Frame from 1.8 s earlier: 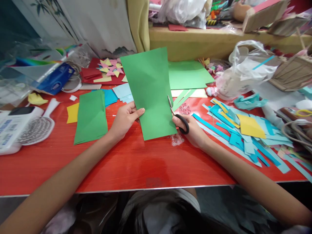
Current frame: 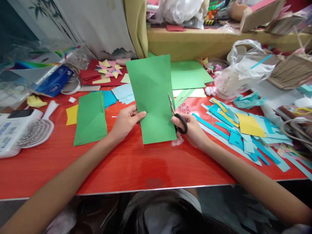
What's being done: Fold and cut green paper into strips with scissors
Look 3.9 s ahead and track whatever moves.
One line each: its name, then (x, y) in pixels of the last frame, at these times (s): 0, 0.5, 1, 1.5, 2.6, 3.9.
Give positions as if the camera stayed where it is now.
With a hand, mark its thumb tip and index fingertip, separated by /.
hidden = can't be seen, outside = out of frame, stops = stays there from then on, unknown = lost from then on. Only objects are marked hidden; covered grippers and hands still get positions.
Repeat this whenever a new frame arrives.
green paper sheet: (154, 99) (156, 105) (158, 109) (162, 113) (167, 120) (163, 120)
black-handled scissors: (176, 117) (178, 116) (180, 115) (183, 112) (191, 110) (202, 97)
left hand: (147, 113)/(146, 112) (150, 115)/(149, 116) (153, 118)/(149, 120) (156, 121)/(154, 121) (158, 127)/(155, 129) (156, 125)/(159, 121)
right hand: (172, 117)/(178, 127) (171, 119)/(177, 128) (174, 116)/(178, 125) (176, 114)/(182, 123) (184, 110)/(187, 121) (195, 93)/(189, 95)

